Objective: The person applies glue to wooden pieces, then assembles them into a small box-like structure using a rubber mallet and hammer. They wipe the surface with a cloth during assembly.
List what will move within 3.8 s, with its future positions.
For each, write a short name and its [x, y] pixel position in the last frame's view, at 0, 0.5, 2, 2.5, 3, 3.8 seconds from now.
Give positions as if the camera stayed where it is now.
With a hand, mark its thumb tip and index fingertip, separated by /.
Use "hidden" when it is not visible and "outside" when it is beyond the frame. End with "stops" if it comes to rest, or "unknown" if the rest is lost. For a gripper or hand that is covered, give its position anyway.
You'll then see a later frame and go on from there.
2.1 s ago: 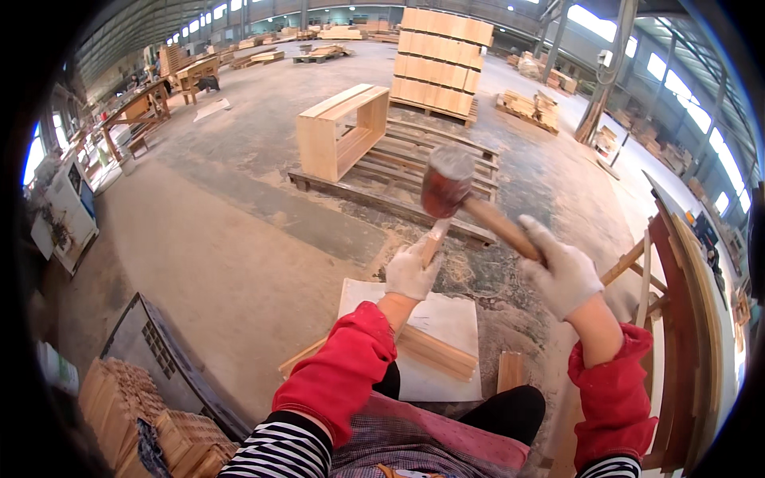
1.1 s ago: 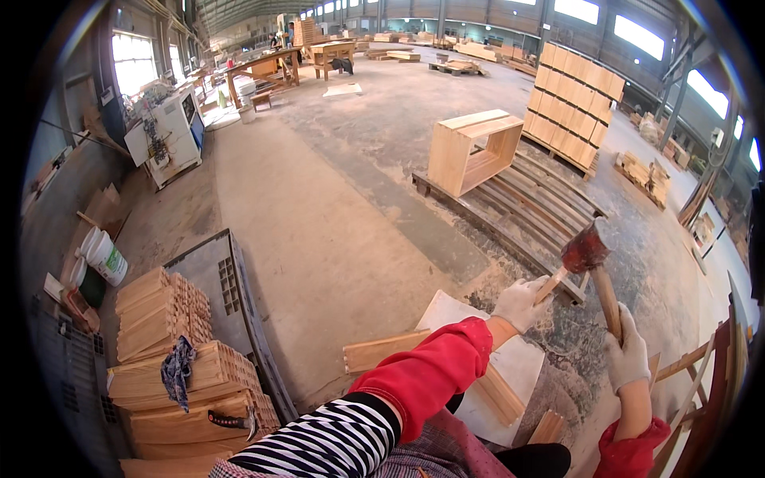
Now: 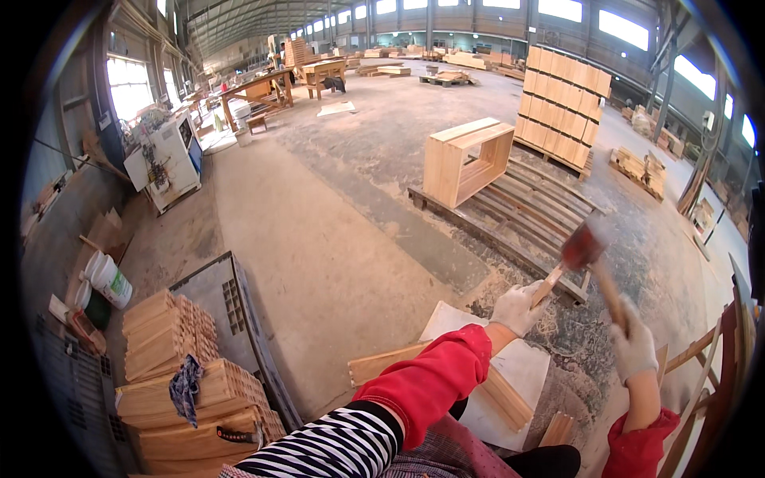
red-headed rubber mallet with wooden handle: [594, 265] [591, 259] [618, 302] hidden hidden hidden
long dovetailed wooden board: [557, 431] [557, 431] [557, 431] [557, 431] [557, 431] [547, 453]
left hand: [547, 301]/[541, 284] [541, 300]/[535, 283] [541, 306]/[536, 289] [491, 366]/[485, 361] [470, 363]/[464, 358] [471, 367]/[458, 362]
right hand: [619, 326]/[627, 292] [621, 324]/[627, 289] [636, 370]/[640, 347] unknown

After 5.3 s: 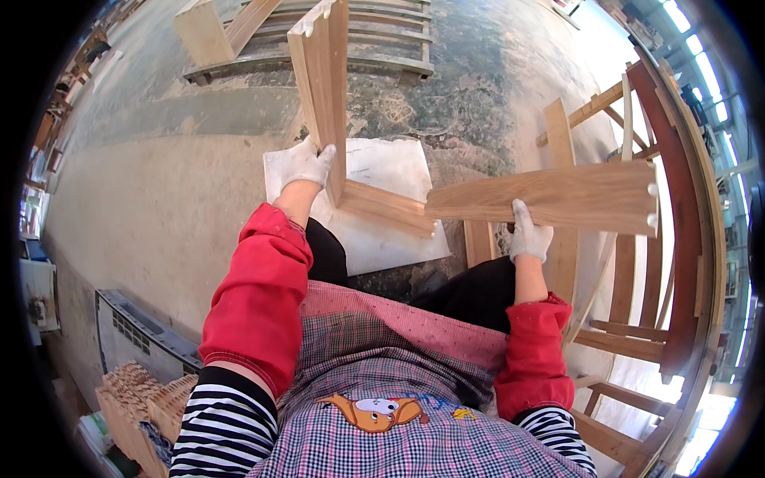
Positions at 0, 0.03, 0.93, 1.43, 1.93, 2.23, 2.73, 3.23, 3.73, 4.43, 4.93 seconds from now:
red-headed rubber mallet with wooden handle: hidden hidden hidden hidden hidden hidden [726, 355] [735, 338] [737, 183] [673, 136] [669, 112]
long dovetailed wooden board: [325, 102] [322, 103] [280, 114] stops
long dovetailed wooden board: [544, 198] [541, 196] [523, 184] [523, 174] [503, 156] [505, 159] [484, 156] [497, 160] [513, 157] [521, 157] [520, 160]
left hand: [332, 149]/[321, 141] [327, 149]/[316, 141] [297, 160]/[288, 152] [296, 158]/[284, 149] [388, 161]/[326, 94] [539, 183]/[520, 85] [531, 152]/[528, 83] [547, 164]/[532, 93] [551, 165]/[530, 99] [555, 165]/[537, 99] [555, 168]/[541, 103]
right hand: [514, 204]/[519, 203] [513, 203]/[518, 202] [496, 198]/[502, 201] [484, 196]/[491, 199] [467, 189]/[473, 190] [465, 190]/[470, 193] [667, 277]/[658, 246] [712, 352]/[715, 340] [691, 283]/[692, 245] [663, 247]/[668, 211] [658, 218]/[663, 181]

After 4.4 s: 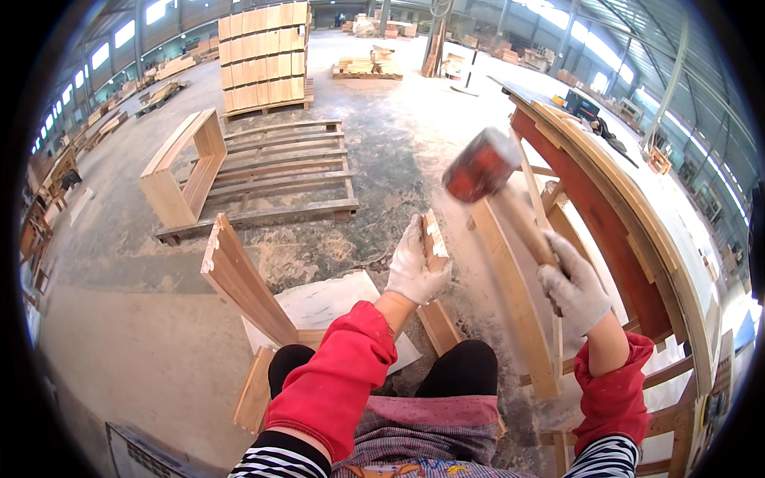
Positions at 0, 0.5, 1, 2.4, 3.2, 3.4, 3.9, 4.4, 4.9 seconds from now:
red-headed rubber mallet with wooden handle: [500, 191] [488, 178] [486, 229] [589, 184] hidden hidden hidden hidden hidden
long dovetailed wooden board: [428, 261] [429, 263] [420, 267] [410, 277] [412, 286] stops
short dovetailed wooden board: [253, 390] [253, 390] [253, 390] [253, 390] [253, 390] [255, 385] [254, 381] [179, 380] [190, 350]
left hand: [446, 258]/[414, 216] [447, 260]/[418, 218] [444, 260]/[415, 218] [441, 270]/[410, 220] [248, 390]/[242, 389] [278, 411]/[262, 402] [278, 398]/[255, 374] [174, 400]/[185, 373] [198, 370]/[211, 337]
right hand: [541, 272]/[541, 241] [524, 256]/[524, 222] [539, 290]/[532, 254] [596, 255]/[599, 229] [558, 292]/[556, 288] [498, 306]/[500, 296] [506, 307]/[509, 299] [502, 307]/[503, 298] [429, 350]/[426, 335]

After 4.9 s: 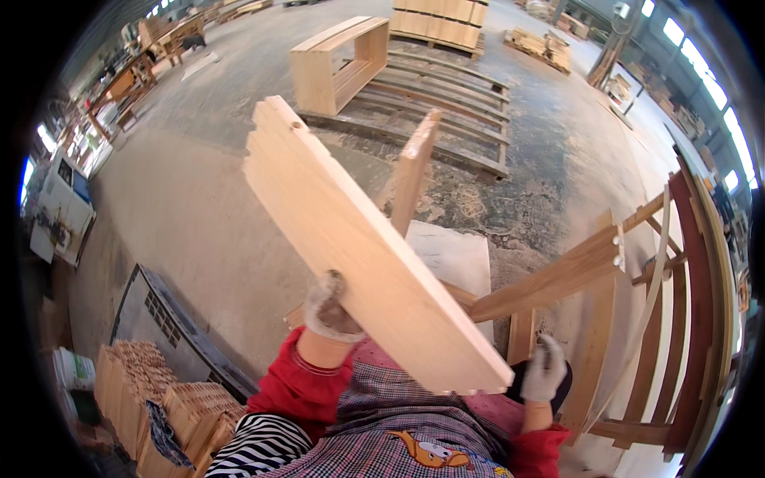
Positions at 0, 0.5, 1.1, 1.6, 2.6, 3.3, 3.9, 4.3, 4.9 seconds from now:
red-headed rubber mallet with wooden handle: hidden hidden hidden hidden hidden hidden hidden [657, 320] [650, 278]
long dovetailed wooden board: [410, 177] [410, 177] [410, 177] [413, 217] [506, 259] [506, 259] [506, 259] [427, 223] [416, 221]
short dovetailed wooden board: [365, 257] [544, 260] [535, 194] [538, 189] [568, 205] [572, 214] [567, 207] [519, 190] [528, 194]
left hand: [329, 274]/[357, 241] [521, 333]/[534, 306] [373, 172]/[371, 151] [411, 176]/[414, 147] [538, 225]/[580, 196] [533, 233]/[578, 200] [504, 171]/[515, 129] [404, 122]/[410, 113] [407, 126]/[412, 116]
right hand: [539, 351]/[543, 336] [576, 342]/[570, 312] [594, 241]/[568, 226] [583, 230]/[558, 222] [570, 270]/[591, 253] [628, 306]/[627, 284] [716, 393]/[721, 379] [623, 356]/[615, 362] [626, 309]/[617, 314]

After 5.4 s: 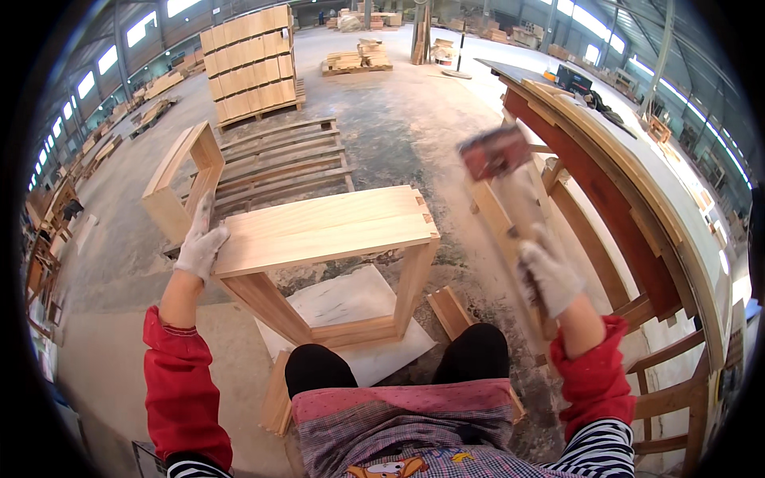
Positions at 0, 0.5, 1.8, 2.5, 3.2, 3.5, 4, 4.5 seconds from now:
red-headed rubber mallet with wooden handle: [507, 182] [472, 203] [458, 189] [460, 216] [433, 193] [354, 204] [222, 239] [234, 216]
long dovetailed wooden board: [263, 305] [275, 318] [275, 318] [275, 318] [275, 318] [275, 318] [262, 311] [257, 312]
short dovetailed wooden board: [325, 228] [326, 227] [321, 229] [316, 231] [287, 242] [273, 239] stops
left hand: [226, 227]/[219, 196] [334, 231]/[322, 196] [335, 230]/[323, 196] [335, 230]/[323, 196] [313, 268]/[299, 218] [247, 279]/[205, 237] [253, 266]/[238, 244] [251, 266]/[232, 240]
right hand: [521, 239]/[517, 232] [529, 255]/[526, 223] [504, 230]/[503, 204] [520, 259]/[516, 225] [484, 232]/[481, 206] [428, 244]/[421, 208] [280, 256]/[269, 218] [292, 225]/[284, 196]

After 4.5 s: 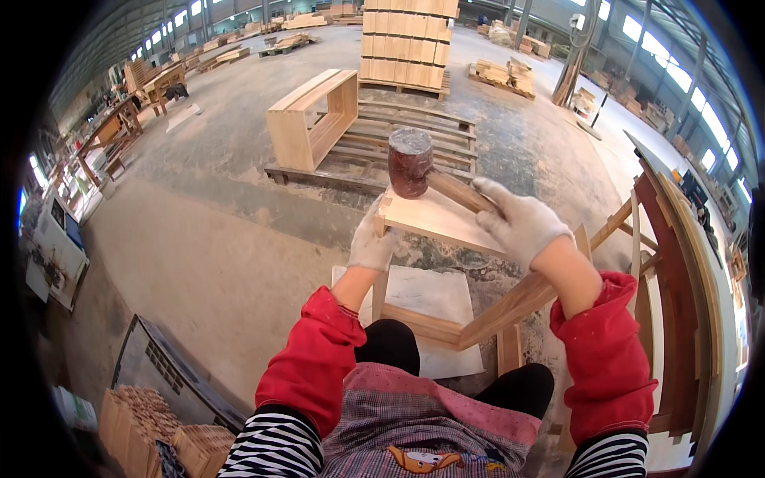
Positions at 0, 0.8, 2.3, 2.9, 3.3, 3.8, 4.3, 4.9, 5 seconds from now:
red-headed rubber mallet with wooden handle: [433, 179] [468, 178] [476, 177] [477, 184] [473, 185] [480, 186] stops
blue-gray patterned cloth: [170, 459] [170, 459] [176, 460] [395, 206] [394, 181] [421, 179] [418, 188] [377, 189] [364, 196]
left hand: [397, 228]/[390, 195] [401, 226]/[391, 195] [168, 442]/[167, 448] [399, 211]/[403, 166] [412, 186]/[411, 170] [412, 183]/[404, 171] [416, 183]/[412, 176] [376, 188]/[368, 171] [368, 203]/[353, 181]
right hand: [487, 217]/[484, 187] [513, 217]/[515, 195] [524, 229]/[525, 202] [519, 234]/[522, 215] stops

